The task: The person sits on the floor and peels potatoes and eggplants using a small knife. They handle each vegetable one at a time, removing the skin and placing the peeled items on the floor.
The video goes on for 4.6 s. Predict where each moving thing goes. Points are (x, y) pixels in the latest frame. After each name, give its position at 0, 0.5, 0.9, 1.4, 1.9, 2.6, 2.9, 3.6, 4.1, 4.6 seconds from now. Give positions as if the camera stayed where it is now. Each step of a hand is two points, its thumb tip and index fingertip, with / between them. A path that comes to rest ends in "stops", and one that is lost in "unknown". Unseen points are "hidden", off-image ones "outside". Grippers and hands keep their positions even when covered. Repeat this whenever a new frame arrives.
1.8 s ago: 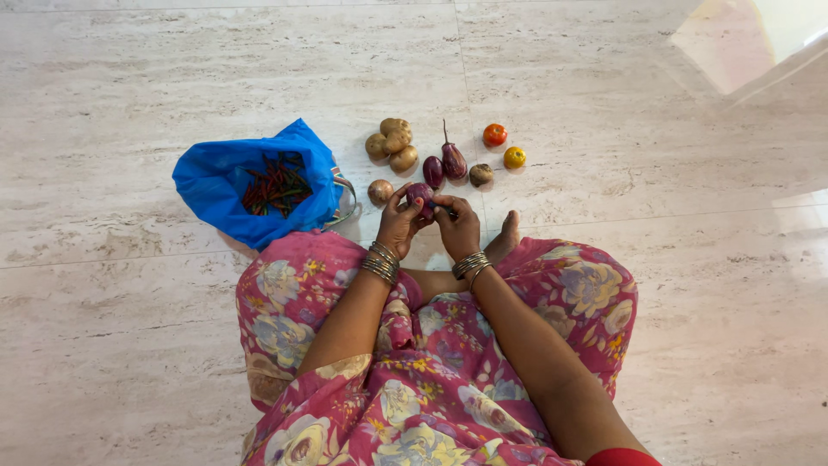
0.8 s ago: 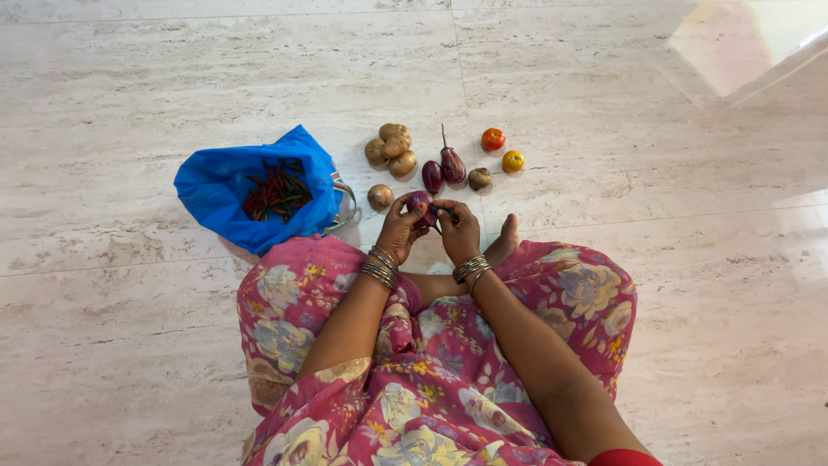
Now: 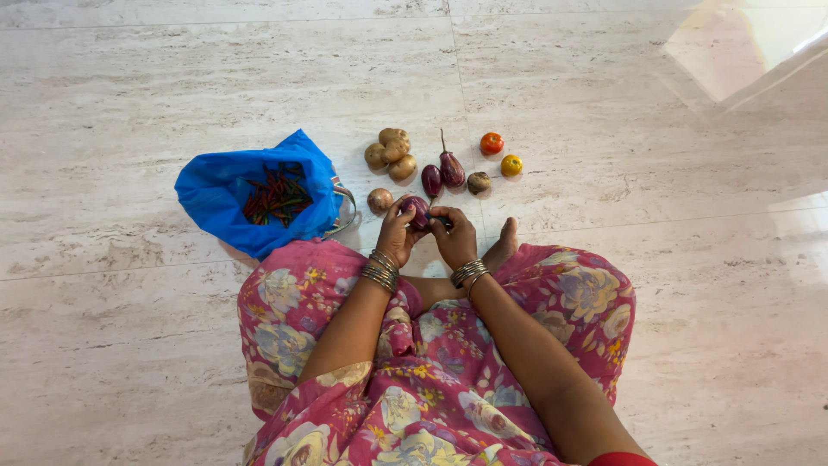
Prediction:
purple eggplant: (414, 211) (427, 219) (413, 209) (433, 222) (412, 207) (416, 212) (419, 212) (411, 208) (431, 229) (411, 211)
left hand: (414, 208)/(412, 196) (431, 220)/(426, 202) (416, 209)/(405, 197) (434, 227)/(432, 205) (416, 209)/(406, 196) (422, 212)/(412, 199) (416, 210)/(413, 196) (413, 208)/(404, 197) (433, 227)/(429, 211) (409, 208)/(402, 199)
right hand: (434, 222)/(433, 213) (440, 216)/(437, 205) (434, 222)/(427, 211) (448, 212)/(442, 202) (433, 221)/(425, 210) (434, 222)/(427, 209) (441, 220)/(434, 209) (431, 225)/(423, 214) (447, 217)/(440, 207) (432, 229)/(422, 214)

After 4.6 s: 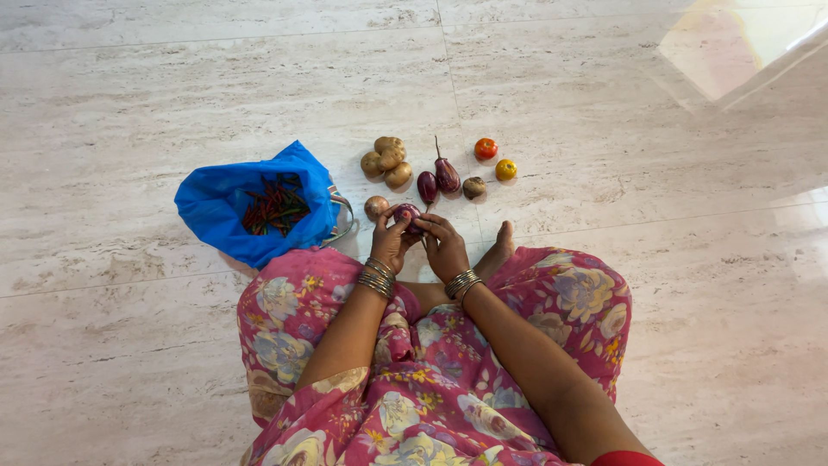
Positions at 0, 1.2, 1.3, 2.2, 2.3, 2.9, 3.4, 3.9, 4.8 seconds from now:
purple eggplant: (408, 217) (413, 220) (420, 226) (414, 215) (419, 218) (405, 213) (435, 233) (409, 216) (402, 215)
left hand: (406, 214)/(399, 206) (413, 217)/(404, 208) (420, 222)/(414, 210) (413, 219)/(405, 203) (419, 222)/(413, 205) (413, 216)/(400, 203) (432, 233)/(431, 214) (414, 217)/(405, 205) (406, 214)/(394, 203)
right hand: (429, 234)/(418, 220) (433, 230)/(425, 220) (441, 224)/(434, 215) (435, 228)/(428, 218) (441, 222)/(435, 212) (430, 232)/(420, 222) (449, 217)/(443, 208) (432, 230)/(423, 218) (428, 232)/(418, 224)

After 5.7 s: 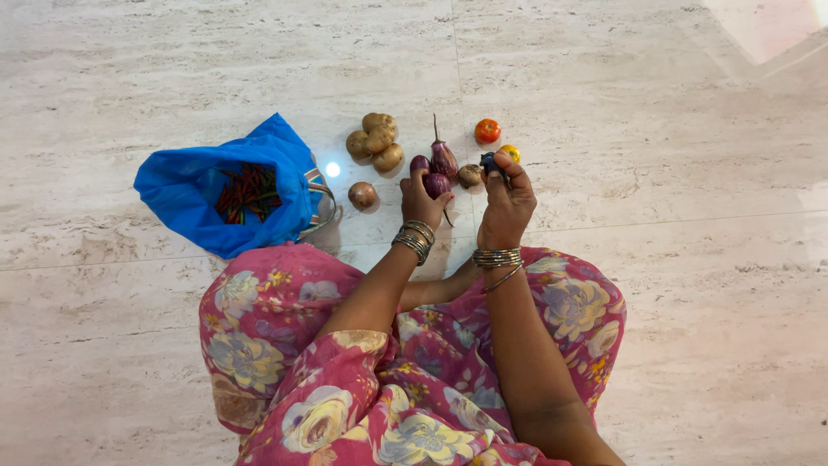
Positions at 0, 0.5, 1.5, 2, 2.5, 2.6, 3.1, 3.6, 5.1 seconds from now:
small dark blue peeling tool: (490, 163) (495, 162) (465, 171) (457, 172) (452, 176) (451, 176) (444, 181) (440, 185) (433, 182)
blue bag of chilies: (230, 189) (230, 189) (245, 192) (240, 190) (253, 171) (253, 165) (237, 170) (229, 166) (229, 154)
left hand: (452, 197)/(425, 172) (443, 195)/(421, 173) (298, 199)/(260, 164) (297, 161)/(264, 127) (296, 141)/(266, 106) (295, 145)/(268, 109) (268, 178)/(244, 157) (248, 174)/(239, 158) (274, 140)/(258, 121)
right hand: (495, 170)/(498, 157) (501, 169)/(505, 156) (468, 177)/(469, 165) (463, 179)/(462, 168) (457, 184)/(456, 170) (455, 185)/(453, 171) (449, 189)/(446, 176) (444, 191)/(440, 178) (440, 192)/(436, 180)

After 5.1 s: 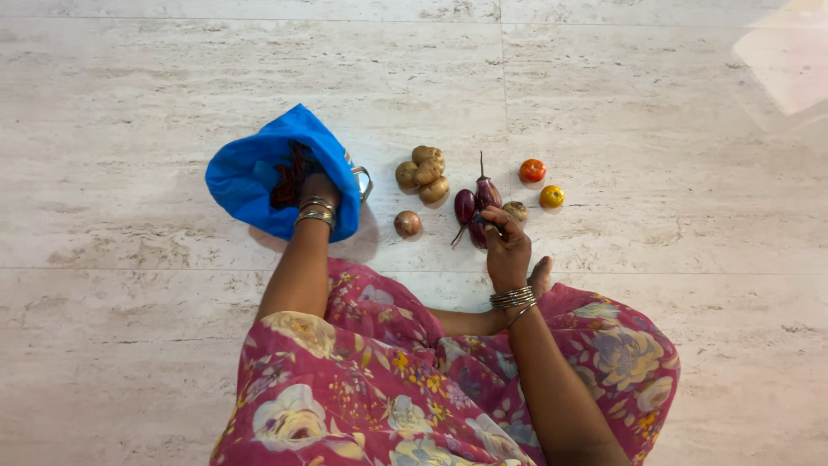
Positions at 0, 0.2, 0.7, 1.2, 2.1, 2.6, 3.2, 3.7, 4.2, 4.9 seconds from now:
small dark blue peeling tool: (481, 217) (484, 218) (484, 220) (484, 220) (476, 225) (451, 251) (459, 244) (453, 255) stops
blue bag of chilies: (285, 175) (309, 181) (285, 181) (285, 178) (284, 186) stops
small green chili: hidden hidden hidden hidden (301, 192) (439, 228) (452, 242) (448, 237) (442, 234) (438, 235)
left hand: (325, 164)/(312, 146) (361, 172)/(357, 163) (298, 172)/(288, 158) (324, 182)/(297, 158) (312, 194)/(308, 185) (433, 239)/(436, 229) (451, 249)/(455, 238) (446, 255)/(449, 241) (441, 251)/(442, 236) (440, 256)/(445, 231)
right hand: (488, 228)/(485, 215) (489, 228)/(487, 216) (490, 230)/(487, 217) (488, 228)/(486, 216) (478, 229)/(476, 216) (452, 256)/(451, 243) (464, 246)/(463, 234) (458, 255)/(451, 243) (452, 256)/(448, 247) (450, 260)/(451, 250)

